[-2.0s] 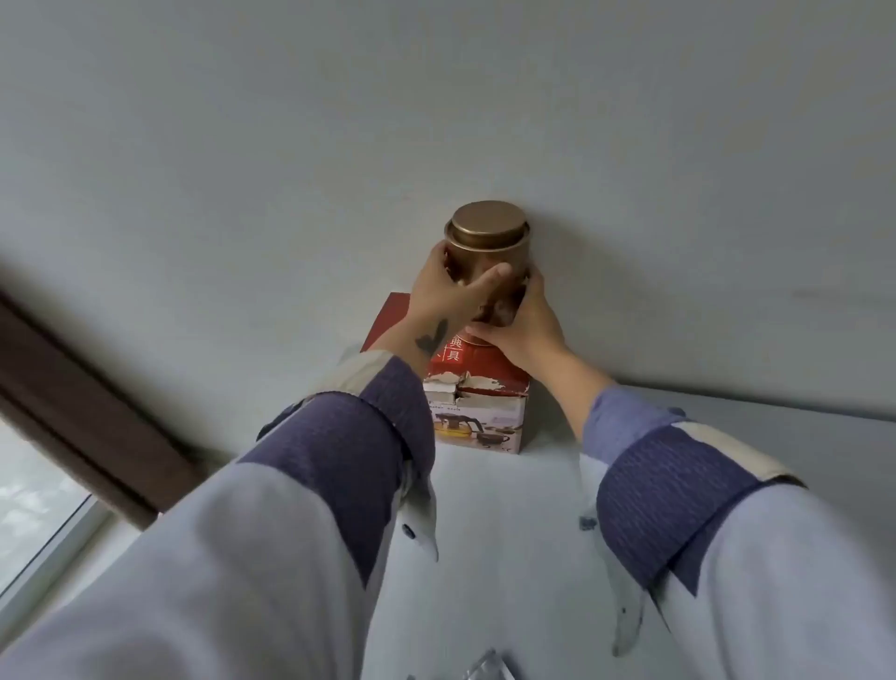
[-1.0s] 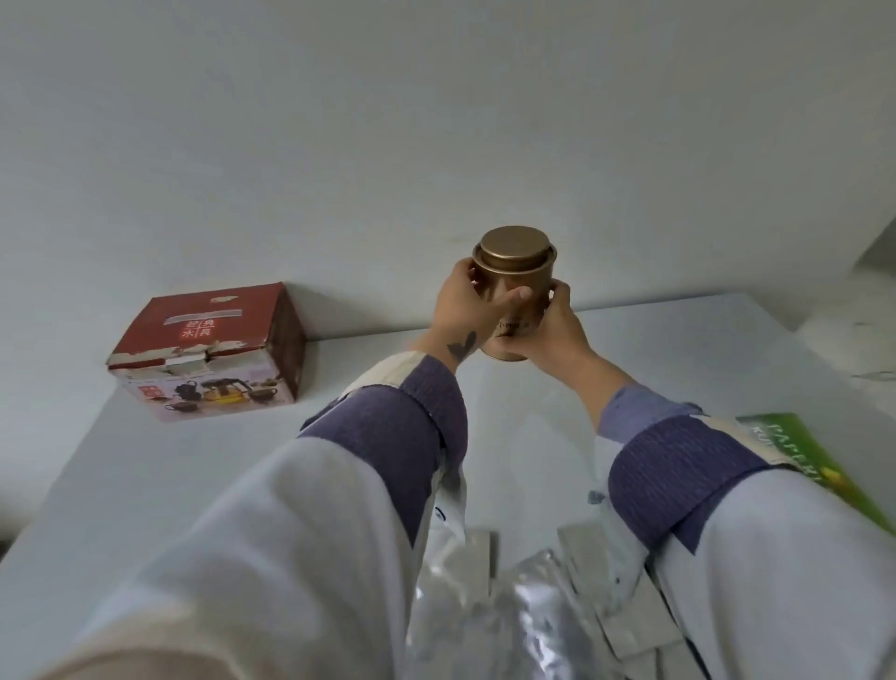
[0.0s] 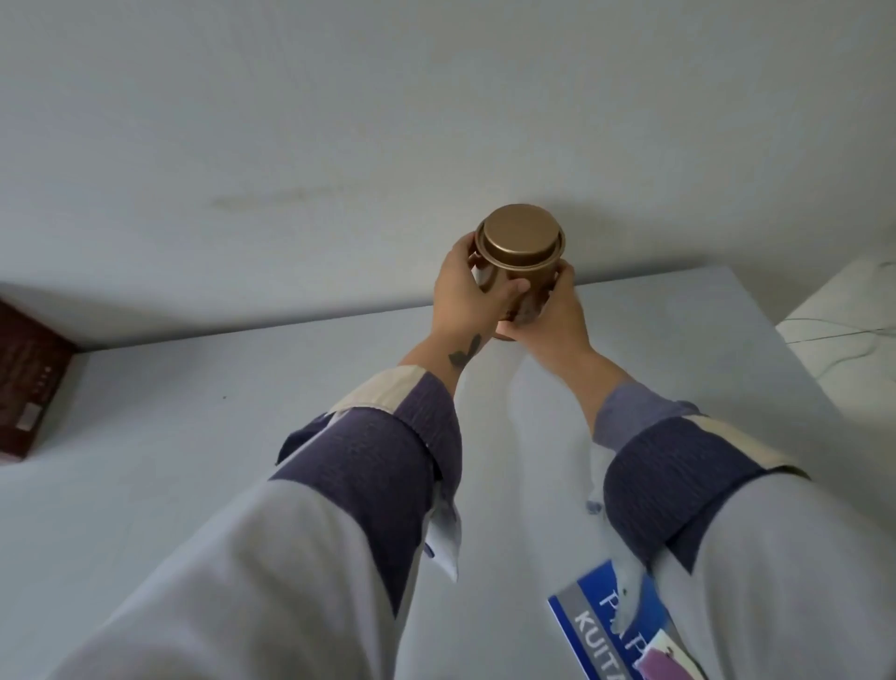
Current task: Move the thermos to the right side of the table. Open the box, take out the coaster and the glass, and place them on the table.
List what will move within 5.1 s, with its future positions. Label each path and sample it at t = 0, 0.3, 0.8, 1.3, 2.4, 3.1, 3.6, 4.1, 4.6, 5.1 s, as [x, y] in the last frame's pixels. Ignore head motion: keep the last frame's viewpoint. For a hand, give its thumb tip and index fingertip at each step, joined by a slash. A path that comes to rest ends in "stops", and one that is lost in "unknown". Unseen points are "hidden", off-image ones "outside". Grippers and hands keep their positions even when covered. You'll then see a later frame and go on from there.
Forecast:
red cardboard tea set box: [28, 381] [28, 381] [28, 381] [28, 381] [13, 363] [20, 349] [15, 367] outside outside outside
left hand: [521, 285]/[482, 237] [523, 293]/[472, 237] [223, 414]/[214, 315] outside outside outside outside outside outside outside
right hand: [491, 328]/[540, 265] [498, 333]/[543, 281] [332, 407]/[349, 343] outside outside outside outside outside outside outside

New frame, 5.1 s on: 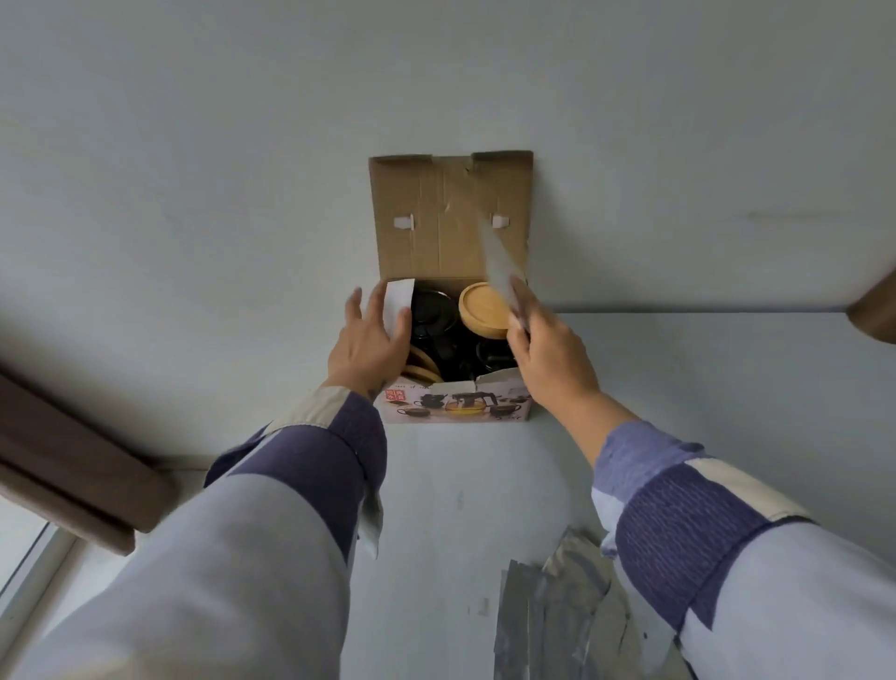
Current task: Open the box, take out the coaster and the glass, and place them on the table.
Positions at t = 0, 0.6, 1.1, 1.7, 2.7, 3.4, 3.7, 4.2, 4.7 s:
light wooden coaster stack: [484, 308] [484, 308] [490, 307] [484, 308] [574, 307] [800, 332] [784, 320] stops
left hand: [407, 307]/[385, 276] [418, 294]/[391, 246] [416, 322]/[393, 293] [415, 330]/[393, 301] [511, 326]/[497, 288] [750, 432]/[697, 363] [746, 433]/[696, 364] [749, 431]/[697, 365] [698, 379]/[687, 350]
right hand: [511, 317]/[510, 270] [544, 363]/[544, 381] [512, 285]/[511, 278] [465, 331]/[485, 295] [562, 333]/[582, 292] [789, 345]/[827, 317] [766, 331]/[814, 310] [766, 344]/[834, 312] [759, 367]/[746, 342]

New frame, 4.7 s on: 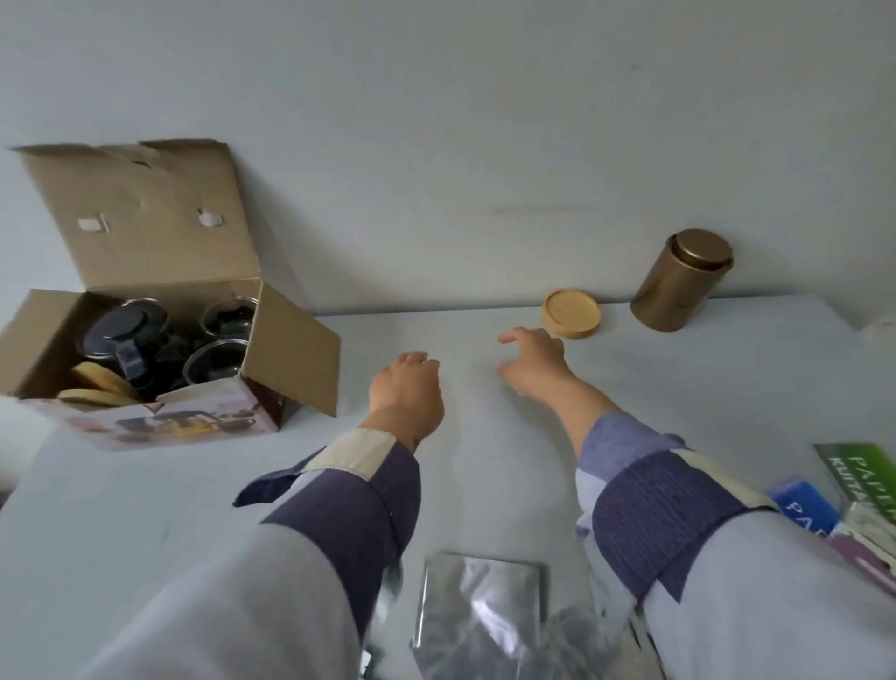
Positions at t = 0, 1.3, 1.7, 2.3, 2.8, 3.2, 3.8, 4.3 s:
red cardboard tea set box: [168, 351] [188, 338] [184, 340] [175, 344] [158, 342] stops
striped wooden coaster stack: [101, 387] [101, 387] [70, 383] [49, 346] [222, 305] [390, 333] [485, 331] [477, 314]
left hand: [434, 381]/[435, 350] [11, 386]/[40, 371] [13, 386]/[38, 373] [48, 379]/[38, 352] [165, 305]/[178, 276] [361, 332]/[375, 314] [422, 437]/[390, 358] [420, 436]/[394, 358]
right hand: [502, 364]/[501, 337] [86, 397]/[85, 348] [76, 396]/[79, 387] [46, 337]/[56, 302] [220, 324]/[235, 309] [383, 356]/[407, 340] [459, 345]/[508, 316] [450, 330]/[506, 300]

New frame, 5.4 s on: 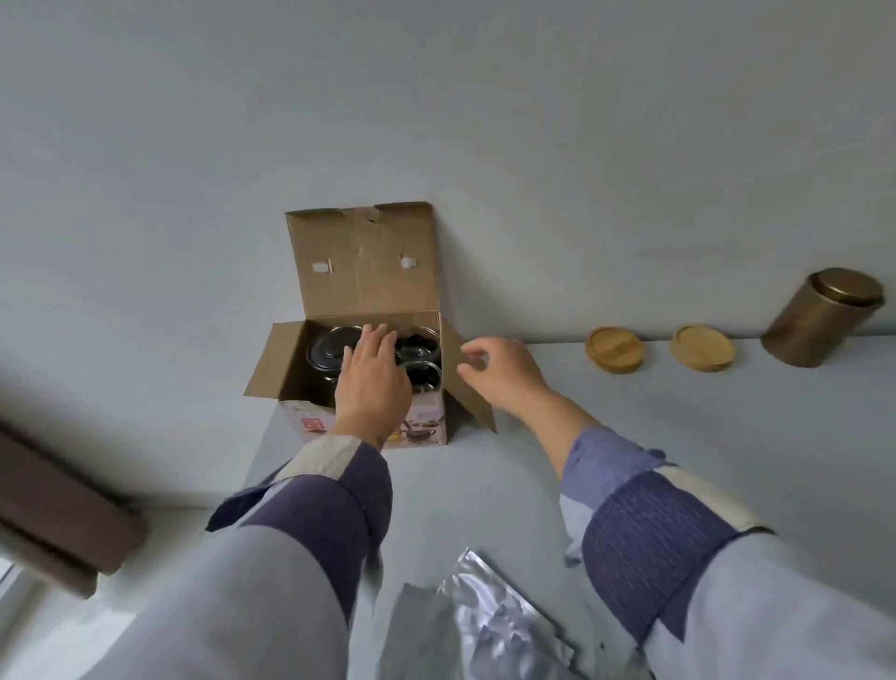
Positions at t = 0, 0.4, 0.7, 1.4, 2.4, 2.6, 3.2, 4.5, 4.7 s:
glass cup with black handle: [421, 377] [421, 377] [407, 381] [410, 346] [650, 421] [659, 425] stops
left hand: [403, 360]/[391, 323] [382, 414]/[316, 351] [383, 417]/[317, 351] [383, 414]/[317, 350] [594, 489]/[554, 428] [601, 510]/[553, 436] [601, 512]/[554, 438] [354, 394]/[314, 353] [354, 394]/[314, 353]
right hand: [459, 364]/[461, 350] [394, 392]/[427, 365] [401, 405]/[429, 372] [390, 368]/[432, 322] [628, 438]/[661, 410] [633, 442]/[659, 423] [640, 449]/[693, 406] [410, 395]/[430, 377] [400, 400]/[429, 367]

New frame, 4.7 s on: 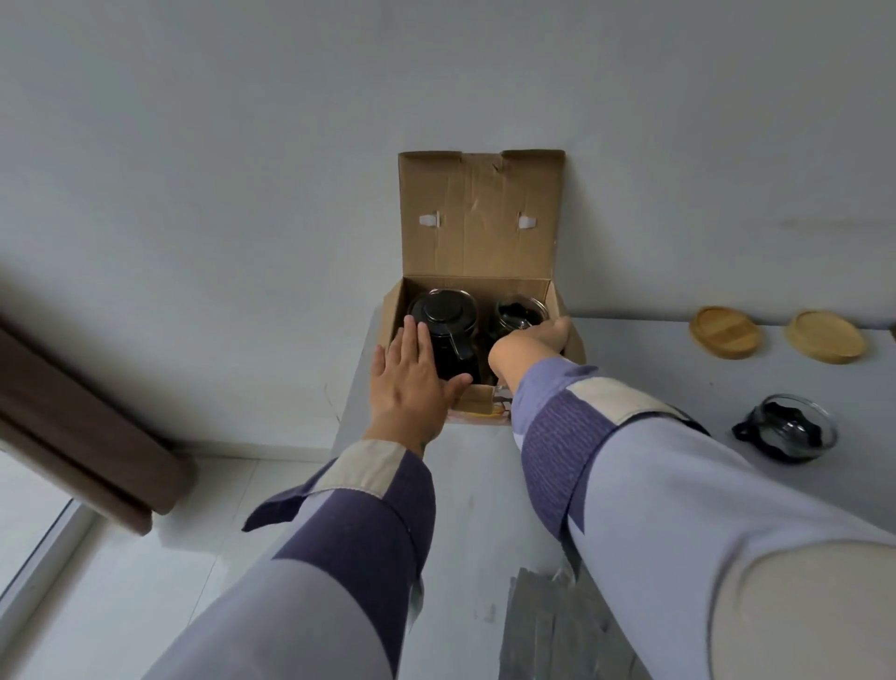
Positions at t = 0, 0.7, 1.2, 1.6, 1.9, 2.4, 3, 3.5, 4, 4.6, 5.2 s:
glass cup with black handle: hidden [510, 331] [576, 319] [667, 392] [790, 485] [833, 521] [846, 519] stops
glass cup with black handle: [519, 314] [519, 314] [519, 314] [519, 314] [519, 314] [519, 314] [519, 314] [519, 314] [511, 318] [519, 304] [668, 325]
left hand: [465, 365]/[419, 316] [464, 363]/[418, 317] [463, 363]/[416, 318] [471, 360]/[443, 318] [645, 441]/[636, 394] [690, 534]/[655, 462] [683, 486]/[664, 440] [495, 338]/[481, 295] [465, 337]/[441, 301] [468, 339]/[443, 301] [511, 327]/[487, 293]
right hand: [509, 373]/[536, 339] [494, 346]/[540, 308] [540, 334]/[597, 299] [622, 402]/[694, 371] [740, 490]/[814, 463] [787, 528]/[857, 506] [797, 475]/[850, 422] [568, 358]/[566, 334] [505, 338]/[531, 295] [498, 328]/[536, 271] [627, 343]/[694, 293]

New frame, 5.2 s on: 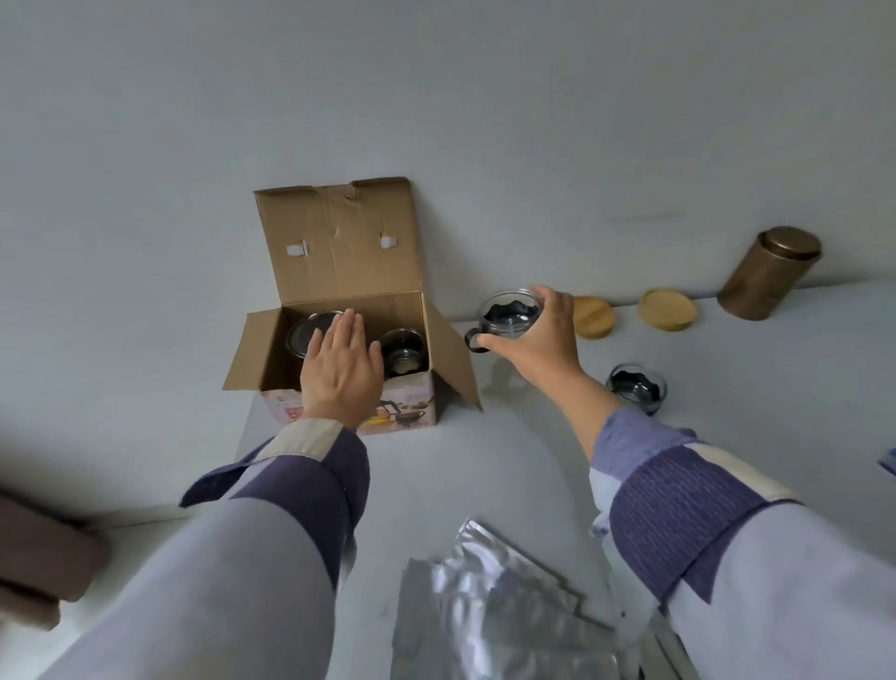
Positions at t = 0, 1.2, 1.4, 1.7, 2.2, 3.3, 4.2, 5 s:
glass cup with black handle: [510, 317] [721, 381] stops
glass cup with black handle: [403, 352] [403, 352] [403, 352] [403, 352] [403, 352] hidden [391, 311] [525, 332]
left hand: [376, 339]/[355, 310] [583, 449]/[550, 404] [583, 449]/[550, 404] [586, 449]/[550, 404] [492, 374]/[489, 341] [332, 350]/[317, 322] [333, 351]/[319, 325] [400, 341]/[380, 305]
right hand: [478, 338]/[530, 287] [700, 397]/[736, 370] [701, 403]/[749, 375] [733, 434]/[784, 400] [627, 369]/[640, 330] [404, 347]/[409, 335] [385, 339]/[403, 283] [506, 354]/[539, 304]

